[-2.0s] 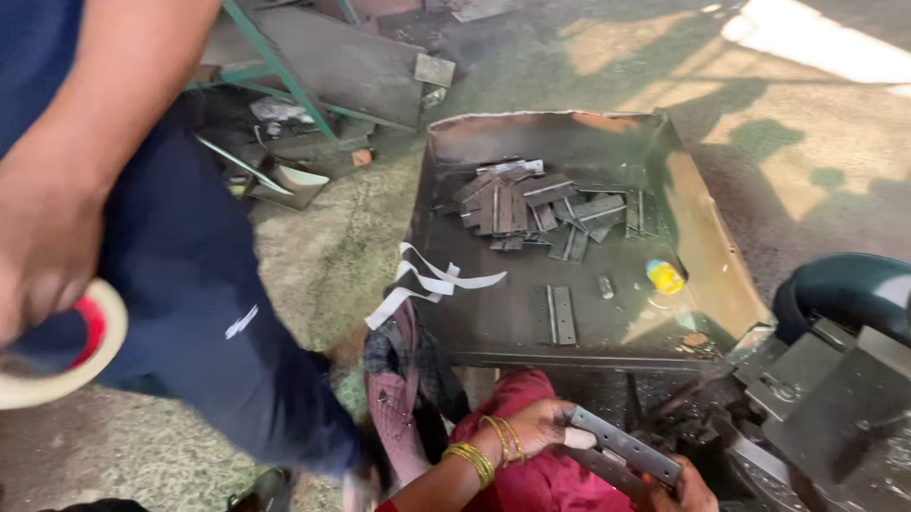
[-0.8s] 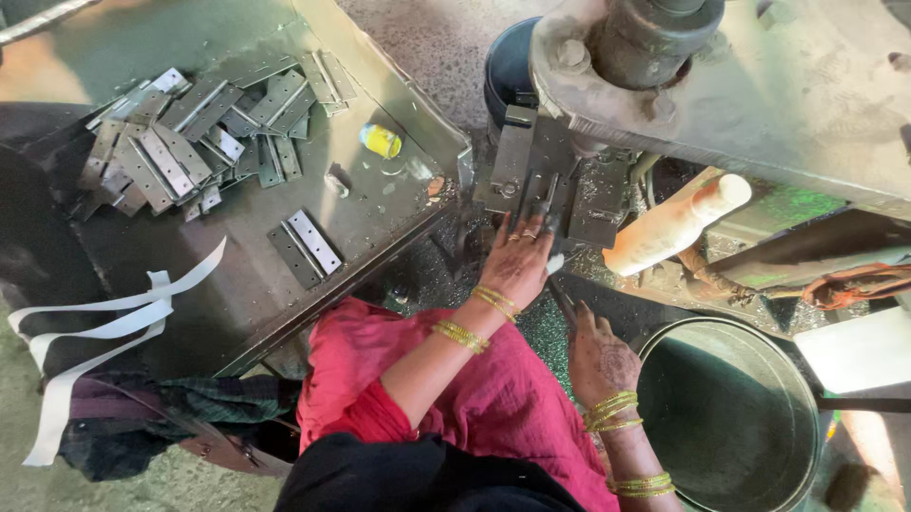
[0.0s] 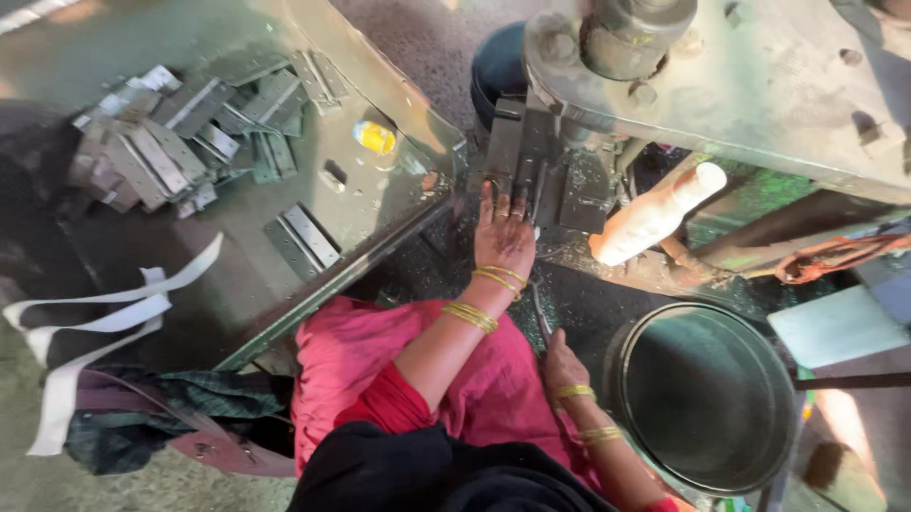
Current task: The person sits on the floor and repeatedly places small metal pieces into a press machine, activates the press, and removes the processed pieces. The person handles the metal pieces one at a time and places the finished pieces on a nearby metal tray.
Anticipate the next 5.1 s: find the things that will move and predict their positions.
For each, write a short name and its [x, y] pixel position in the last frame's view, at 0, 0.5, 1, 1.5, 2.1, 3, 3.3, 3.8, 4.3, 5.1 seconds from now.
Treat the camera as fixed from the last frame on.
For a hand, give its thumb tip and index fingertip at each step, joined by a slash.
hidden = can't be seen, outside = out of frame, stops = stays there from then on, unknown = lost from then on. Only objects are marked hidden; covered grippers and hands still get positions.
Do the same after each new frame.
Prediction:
steel butt hinge: [541, 192] [539, 171] [541, 150] [524, 145] [533, 136] stops
steel butt hinge: [302, 242] [302, 242] [302, 242] [302, 242] [293, 219] [465, 305] [534, 217] [528, 217] [531, 189] [541, 169]
bent metal press lever: [544, 324] [549, 324] [552, 310] [545, 327] [569, 262] [569, 262] [568, 254] [570, 298] [545, 331] [549, 320]
left hand: [527, 223]/[521, 214] [502, 196]/[490, 172] [539, 179]/[535, 148] [521, 192]/[519, 171] [321, 220]/[284, 211] [465, 307]/[455, 280] [519, 229]/[523, 215] [543, 254]/[535, 229] [528, 234]/[524, 219] [532, 208]/[529, 185]
right hand: [546, 348]/[556, 334] [552, 350]/[564, 339] [557, 342]/[570, 338] [546, 353]/[558, 345] [563, 244]/[571, 241] [481, 329]/[480, 318] [558, 256]/[576, 221] [565, 321]/[574, 295] [542, 353]/[556, 344] [550, 342]/[562, 338]

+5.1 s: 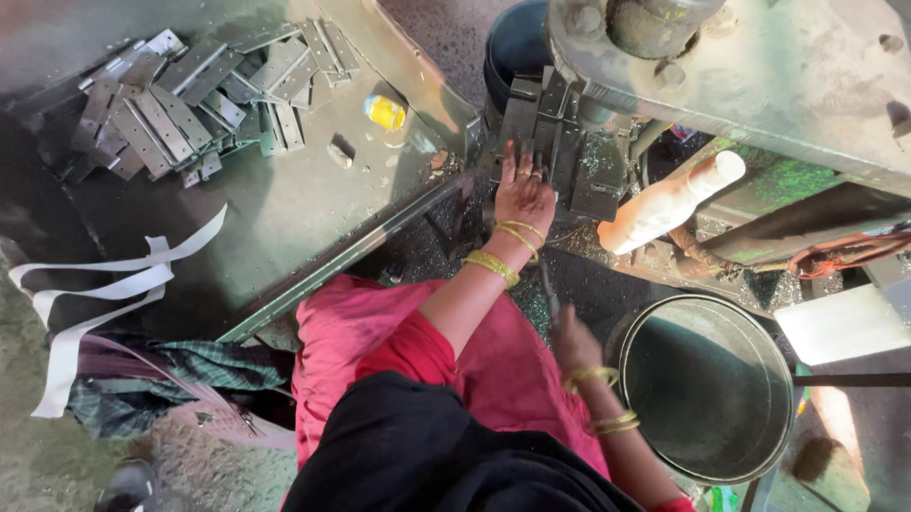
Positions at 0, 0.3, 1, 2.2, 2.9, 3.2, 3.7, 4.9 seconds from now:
steel butt hinge: [552, 154] [555, 133] [555, 113] [558, 168] [558, 150] [561, 129] [563, 117] [557, 117]
bent metal press lever: [552, 302] [559, 290] [550, 311] [562, 288] [551, 306] [555, 302] [553, 304] [578, 246]
left hand: [543, 191]/[540, 169] [530, 176]/[528, 151] [547, 150]/[546, 127] [546, 206]/[541, 194] [547, 197]/[540, 185] [552, 180]/[546, 167] [559, 151]/[548, 125] [259, 132]/[229, 109]
right hand: [555, 321]/[566, 318] [557, 322]/[570, 322] [543, 335]/[559, 318] [557, 302]/[574, 288] [545, 319]/[559, 309] [553, 315]/[565, 312] [549, 319]/[564, 312] [637, 241]/[640, 206]

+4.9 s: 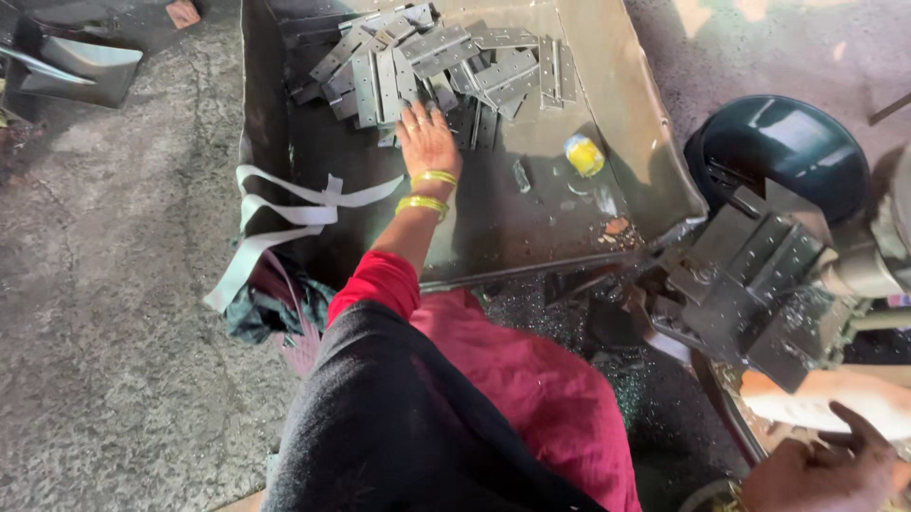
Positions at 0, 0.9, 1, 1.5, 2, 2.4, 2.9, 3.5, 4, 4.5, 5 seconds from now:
steel butt hinge: hidden hidden hidden hidden [475, 221] [722, 344] [738, 309] [754, 298] [760, 281] [761, 254] [753, 329]
steel butt hinge: hidden hidden hidden [405, 143] [401, 198] stops
pile of steel hinges: [427, 78] [424, 81] [428, 77] [430, 98] [442, 108] stops
bent metal press lever: [737, 424] [737, 424] [737, 424] [737, 424] [700, 408] [680, 427] [665, 414] [633, 428] [636, 432] [636, 431] [708, 441]
left hand: [449, 130]/[435, 98] [418, 142]/[418, 108] [403, 129]/[406, 96] [448, 182]/[455, 160] [461, 213]/[461, 195] [685, 355]/[715, 342] [707, 349]/[698, 321] [711, 322]/[710, 295] [714, 307]/[725, 282] [721, 283]/[731, 258] [689, 338]/[696, 318]
right hand: [804, 445]/[832, 412] [780, 411]/[809, 395] [780, 404]/[804, 389] [760, 409]/[776, 401] [706, 419]/[723, 411] [672, 436]/[702, 429] [649, 436]/[676, 428] [625, 441]/[645, 439] [626, 447]/[643, 440] [616, 444]/[640, 439] [708, 444]/[741, 439]

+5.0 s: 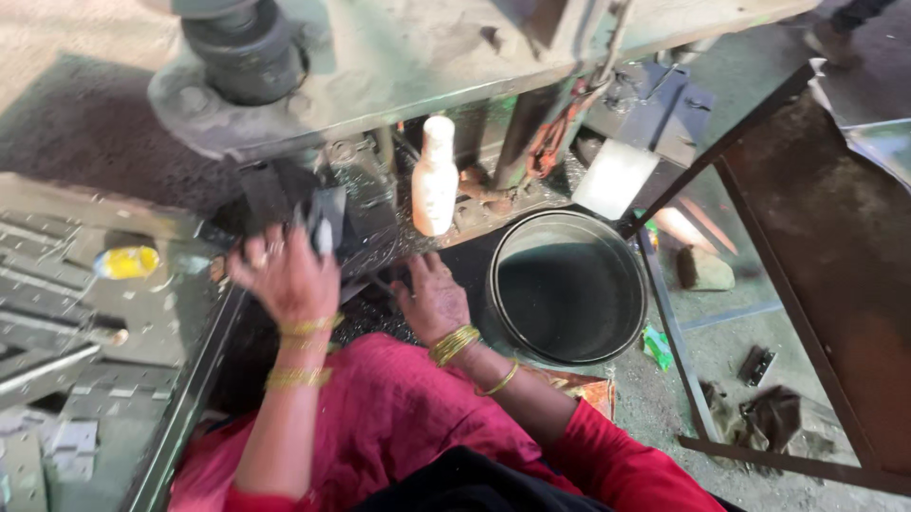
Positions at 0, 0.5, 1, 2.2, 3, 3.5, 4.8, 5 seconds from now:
steel butt hinge: [302, 220] [323, 233] [314, 212] [291, 162] [286, 168] [286, 168] [286, 168] hidden
steel butt hinge: [135, 394] [135, 394] [135, 394] [135, 394] [135, 371] [219, 283] [313, 199] [311, 197]
bent metal press lever: [399, 284] [401, 286] [424, 311] [423, 307] [394, 278] [391, 276] [424, 292] [424, 309]
left hand: [320, 257]/[304, 244] [361, 250]/[337, 243] [348, 243]/[332, 236] [314, 186]/[298, 172] [120, 360]/[75, 354] [232, 308]/[227, 283] [335, 226]/[324, 217] [312, 225]/[295, 209]
right hand: [398, 287]/[402, 263] [402, 286]/[405, 264] [426, 324]/[429, 301] [422, 326]/[426, 306] [398, 264]/[402, 244] [400, 272]/[401, 250] [434, 317]/[441, 300] [426, 322]/[437, 307]

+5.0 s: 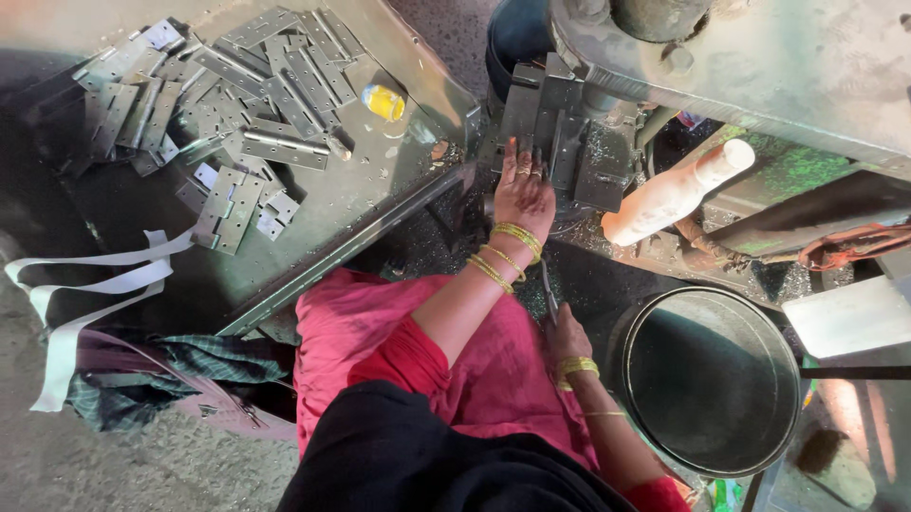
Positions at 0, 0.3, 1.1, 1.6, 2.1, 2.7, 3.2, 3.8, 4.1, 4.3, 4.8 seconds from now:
steel butt hinge: [555, 146] [563, 122] [564, 109] [550, 188] [565, 159] [554, 160] [559, 143] [564, 108] stops
bent metal press lever: [551, 302] [549, 301] [551, 303] [565, 275] [565, 277] [550, 302] [554, 302] [559, 299] [562, 289] [554, 299] [582, 273]
left hand: [525, 169]/[522, 146] [551, 168]/[544, 146] [554, 144]/[541, 136] [530, 219]/[531, 201] [569, 193]/[557, 177] [549, 199]/[540, 181] [546, 174]/[541, 152] [552, 152]/[548, 132] [550, 154]/[544, 134] [555, 146]/[546, 124] [286, 179]/[238, 168]
right hand: [547, 314]/[563, 308] [552, 317]/[569, 298] [547, 315]/[565, 295] [581, 279]/[601, 253] [560, 285]/[588, 267] [543, 317]/[561, 306] [548, 315]/[564, 301] [552, 313]/[575, 297] [550, 313]/[571, 300] [547, 313]/[561, 300] [601, 257]/[626, 247]

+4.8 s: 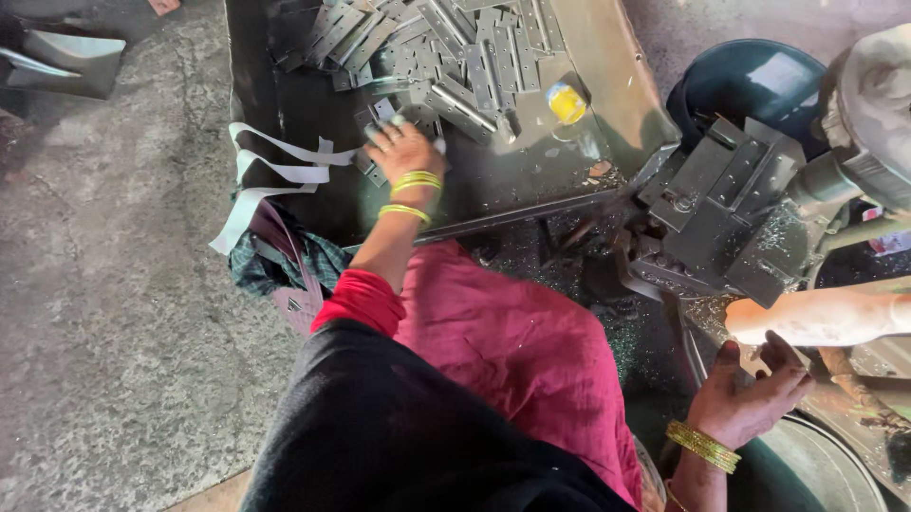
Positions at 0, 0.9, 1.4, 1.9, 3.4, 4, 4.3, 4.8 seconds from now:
steel butt hinge: [391, 149] [670, 240] [717, 235] [726, 217] [753, 177] [768, 217] [706, 243] [726, 231]
bent metal press lever: [693, 356] [678, 337] [662, 345] [649, 350] [632, 358] [682, 358] [672, 347] [632, 359]
left hand: [442, 142]/[408, 117] [654, 215]/[655, 190] [698, 263]/[693, 236] [693, 249]/[690, 226] [707, 212]/[714, 196] [742, 249]/[749, 237] [695, 277]/[692, 244] [696, 263]/[693, 235]
right hand: [724, 349]/[759, 353] [701, 347]/[735, 333] [650, 357]/[682, 350] [629, 370]/[647, 372] [623, 369]/[641, 367] [710, 352]/[731, 344] [688, 354]/[706, 345] [624, 369]/[638, 370]

